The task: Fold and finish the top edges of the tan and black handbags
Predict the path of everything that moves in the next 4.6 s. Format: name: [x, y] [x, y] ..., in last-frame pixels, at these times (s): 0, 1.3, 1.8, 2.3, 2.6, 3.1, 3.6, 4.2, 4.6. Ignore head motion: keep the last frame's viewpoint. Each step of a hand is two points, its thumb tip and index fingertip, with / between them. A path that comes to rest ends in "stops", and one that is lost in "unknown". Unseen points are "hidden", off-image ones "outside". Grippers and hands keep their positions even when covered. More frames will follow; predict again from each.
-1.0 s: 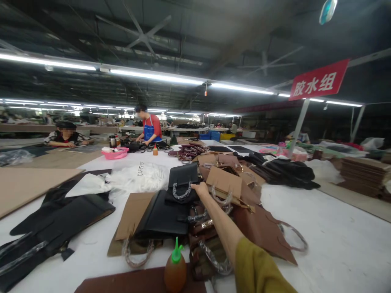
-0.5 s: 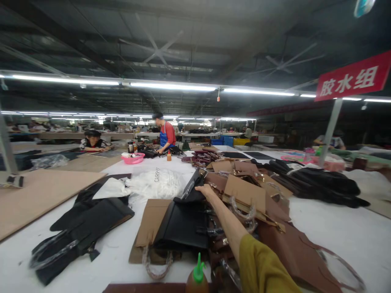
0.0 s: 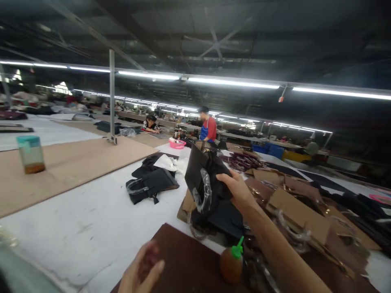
black leather handbag: [205, 179] [135, 261] [134, 266] [133, 270] [138, 271] [133, 265] [145, 280] [151, 287] [152, 279]
left hand: [166, 250]/[161, 233] outside/[112, 287] unknown

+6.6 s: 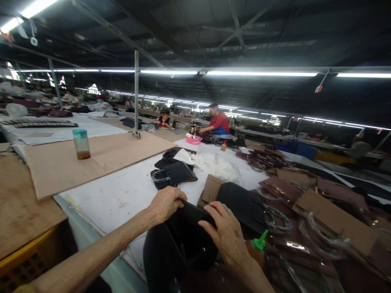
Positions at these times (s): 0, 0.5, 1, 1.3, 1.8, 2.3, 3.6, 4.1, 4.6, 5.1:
black leather handbag: [181, 246] [180, 247] [177, 245] [177, 245] [177, 246] [179, 244] [176, 247] [177, 245] [172, 253] [174, 252]
left hand: [180, 206]/[186, 204] [182, 205]/[186, 206] [183, 203]/[186, 205] [182, 203]/[185, 205] [184, 206]/[187, 208] [183, 204]/[184, 208] [181, 208]/[183, 209] [163, 230]/[170, 195] [160, 213]/[169, 212] [163, 210]/[180, 206]
right hand: [204, 220]/[204, 211] [199, 214]/[200, 215] [195, 213]/[197, 209] [194, 208]/[197, 215] [193, 207]/[195, 215] [213, 220]/[211, 215] [206, 213]/[206, 222] [186, 209]/[187, 213] [197, 226]/[196, 231] [187, 214]/[185, 215]

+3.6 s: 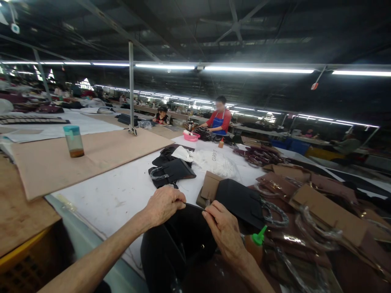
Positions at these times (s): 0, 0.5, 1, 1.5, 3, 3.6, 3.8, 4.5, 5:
black leather handbag: [178, 246] [179, 244] [174, 252] [176, 251] [179, 247] [177, 244] [177, 241] [172, 240] [171, 241]
left hand: [182, 206]/[184, 207] [164, 229]/[170, 193] [161, 212]/[170, 211] [164, 208]/[181, 204] [175, 204]/[174, 210] [172, 205]/[173, 210] [171, 205]/[172, 209] [162, 209]/[170, 195] [166, 202]/[168, 205]
right hand: [208, 211]/[207, 220] [187, 207]/[188, 211] [199, 224]/[198, 229] [188, 212]/[187, 213] [184, 209]/[187, 212] [183, 208]/[186, 213] [183, 207]/[182, 210] [176, 205]/[177, 209] [176, 201]/[178, 208]

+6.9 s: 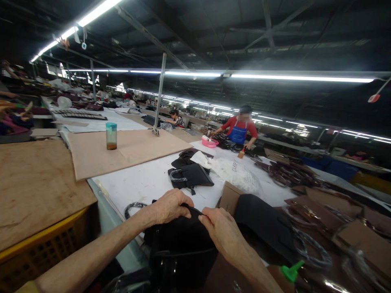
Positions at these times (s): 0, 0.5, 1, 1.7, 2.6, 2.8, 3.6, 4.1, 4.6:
black leather handbag: [183, 247] [182, 246] [182, 247] [180, 246] [178, 244] [177, 243] [174, 246] [174, 249] [176, 250]
left hand: [190, 215]/[192, 216] [189, 214]/[191, 215] [172, 217]/[176, 214] [177, 211]/[180, 214] [163, 212]/[165, 212] [158, 212]/[162, 204] [160, 211]/[164, 212] [162, 211]/[165, 214] [161, 210]/[162, 216]
right hand: [204, 216]/[205, 226] [201, 214]/[201, 222] [198, 213]/[202, 224] [185, 209]/[189, 218] [182, 208]/[187, 219] [182, 208]/[187, 219] [169, 208]/[173, 214] [167, 212]/[172, 215] [166, 211]/[174, 216]

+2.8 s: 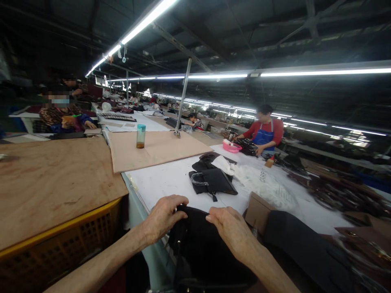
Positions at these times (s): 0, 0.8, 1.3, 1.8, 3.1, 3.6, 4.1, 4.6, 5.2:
black leather handbag: [206, 252] [203, 255] [203, 258] [206, 260] [212, 247] [210, 252] [217, 263] [216, 269] [213, 261]
left hand: [186, 215]/[190, 207] [189, 215]/[192, 216] [191, 215]/[194, 219] [190, 214]/[190, 220] [184, 240]/[192, 228] [195, 199]/[200, 203] [205, 210]/[217, 215] [218, 232]/[219, 235] [214, 219]/[213, 225]
right hand: [210, 215]/[216, 229] [197, 213]/[200, 220] [195, 217]/[199, 221] [195, 216]/[201, 223] unknown

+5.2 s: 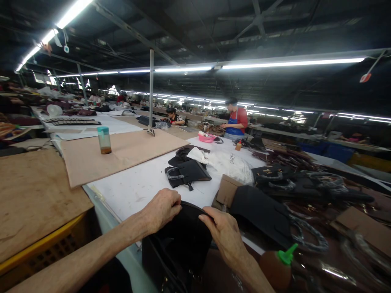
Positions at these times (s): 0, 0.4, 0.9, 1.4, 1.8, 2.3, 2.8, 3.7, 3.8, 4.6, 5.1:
black leather handbag: [177, 246] [177, 244] [176, 244] [173, 248] [173, 244] [160, 229] [179, 231] [178, 230] [178, 230] [179, 229] [177, 226]
left hand: [178, 207]/[177, 213] [177, 206]/[176, 212] [178, 206]/[176, 213] [158, 229]/[168, 203] [150, 215]/[160, 214] [155, 194]/[163, 191] [168, 202]/[184, 196] [178, 200]/[182, 202] [179, 201]/[182, 203] [178, 200]/[181, 199] [178, 200]/[184, 193]
right hand: [204, 216]/[201, 214] [203, 212]/[205, 222] [193, 206]/[196, 214] [187, 211]/[191, 215] [192, 213]/[197, 218] [188, 215]/[190, 218] [211, 210]/[213, 217] [205, 208]/[207, 213] [206, 207]/[207, 213] [204, 205]/[206, 207] [198, 201]/[199, 204]

